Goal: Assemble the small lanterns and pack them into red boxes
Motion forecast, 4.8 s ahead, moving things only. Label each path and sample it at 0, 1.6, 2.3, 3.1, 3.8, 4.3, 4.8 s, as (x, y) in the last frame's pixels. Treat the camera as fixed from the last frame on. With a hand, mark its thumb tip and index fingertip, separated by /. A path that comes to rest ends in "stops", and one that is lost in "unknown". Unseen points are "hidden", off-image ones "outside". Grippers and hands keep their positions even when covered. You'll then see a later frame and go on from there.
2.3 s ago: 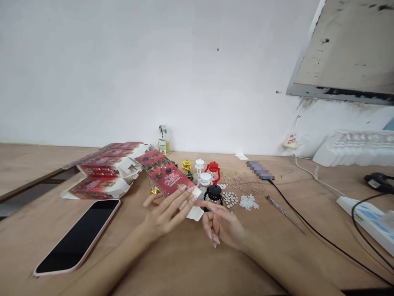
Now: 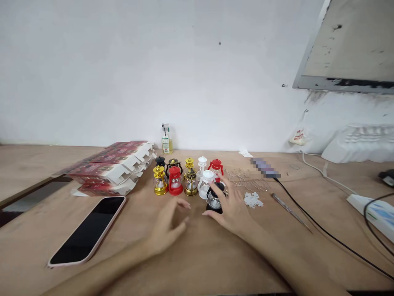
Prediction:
black lantern: (215, 199) (203, 202) (210, 213) (211, 211) (209, 206) (211, 210) (210, 206)
right hand: (208, 208)/(210, 183) (210, 209)/(216, 210) (221, 190)/(219, 199) (219, 189)/(221, 201) (218, 202)/(217, 180) (214, 201)/(213, 191) (218, 197)/(221, 188)

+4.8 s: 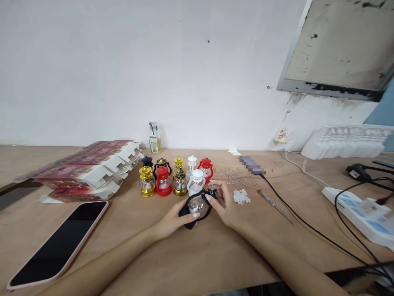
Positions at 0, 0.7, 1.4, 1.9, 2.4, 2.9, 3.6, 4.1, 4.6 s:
black lantern: (198, 206) (197, 206) (198, 206) (198, 206) (198, 206) (197, 207) (187, 204) (191, 212) (190, 218)
left hand: (200, 215)/(202, 201) (200, 214)/(201, 202) (200, 214)/(202, 201) (199, 214)/(201, 195) (199, 213)/(200, 195) (199, 216)/(198, 200) (191, 213)/(185, 192) (191, 214)/(197, 199) (194, 219)/(200, 206)
right hand: (207, 197)/(210, 187) (229, 179)/(233, 170) (240, 163)/(238, 164) (244, 157)/(243, 156) unknown

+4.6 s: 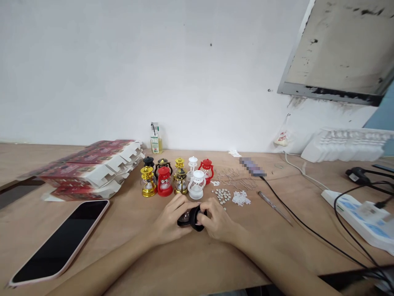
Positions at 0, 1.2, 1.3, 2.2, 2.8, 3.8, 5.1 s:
black lantern: (191, 218) (192, 209) (191, 208) (191, 212) stops
left hand: (195, 220)/(201, 207) (193, 216)/(198, 199) (194, 216)/(197, 198) (191, 219)/(198, 202) stops
right hand: (196, 219)/(197, 221) (210, 186)/(209, 188) (205, 197)/(203, 199) (202, 206)/(201, 208) (196, 214)/(200, 208) (228, 187)/(226, 189) (192, 230)/(199, 213)

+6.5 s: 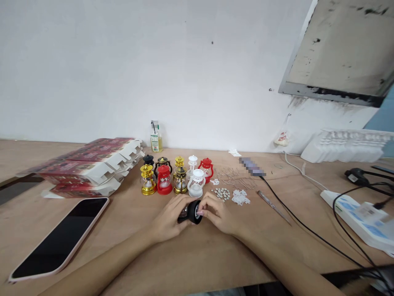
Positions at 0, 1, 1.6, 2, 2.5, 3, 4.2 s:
right hand: (198, 211)/(200, 215) (191, 230)/(198, 212) (192, 228)/(198, 211) (192, 224)/(198, 212) (197, 212)/(200, 214) (195, 208)/(197, 209) (191, 223)/(198, 211)

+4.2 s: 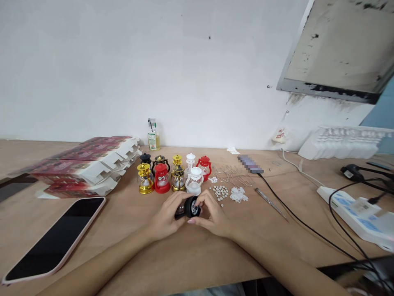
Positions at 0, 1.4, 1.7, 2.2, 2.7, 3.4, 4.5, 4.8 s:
black lantern: (188, 207) (187, 208) (187, 208) (188, 206) (188, 206) (186, 203) (179, 201) (183, 201)
left hand: (189, 214)/(195, 199) (192, 215)/(194, 200) (193, 215)/(194, 199) (194, 213)/(194, 197) (195, 213)/(195, 197) (192, 210)/(192, 194) (185, 203)/(194, 195) (191, 204)/(199, 199)
right hand: (189, 221)/(196, 209) (193, 213)/(196, 208) (193, 208)/(195, 209) (197, 203)/(196, 206) (198, 202)/(198, 205) (195, 204)/(194, 203) (208, 208)/(209, 216) (203, 236)/(202, 219)

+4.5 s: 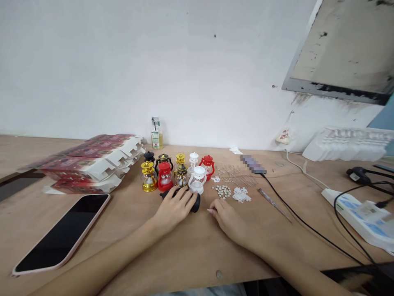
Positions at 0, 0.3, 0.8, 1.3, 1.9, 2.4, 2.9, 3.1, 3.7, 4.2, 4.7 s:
black lantern: (183, 199) (186, 199) (148, 198) (121, 187) (120, 184) (130, 180) (139, 173) (143, 170) stops
white lantern: (198, 180) (198, 180) (198, 180) (198, 180) (198, 180) (198, 180) (202, 177) (203, 177) (193, 219) (181, 209) (182, 209)
left hand: (188, 201)/(197, 194) (194, 203)/(202, 197) (148, 208)/(171, 204) (128, 194)/(149, 185) (139, 201)/(112, 182) (141, 196)/(122, 184) unknown
right hand: (210, 207)/(212, 215) (205, 234)/(205, 218) (189, 239)/(179, 221) (211, 207)/(199, 199) (197, 197)/(212, 178) (201, 198)/(212, 180) (196, 185)/(206, 171) (200, 186)/(207, 174) (205, 204)/(195, 190) (221, 192)/(224, 191) (218, 192)/(222, 195)

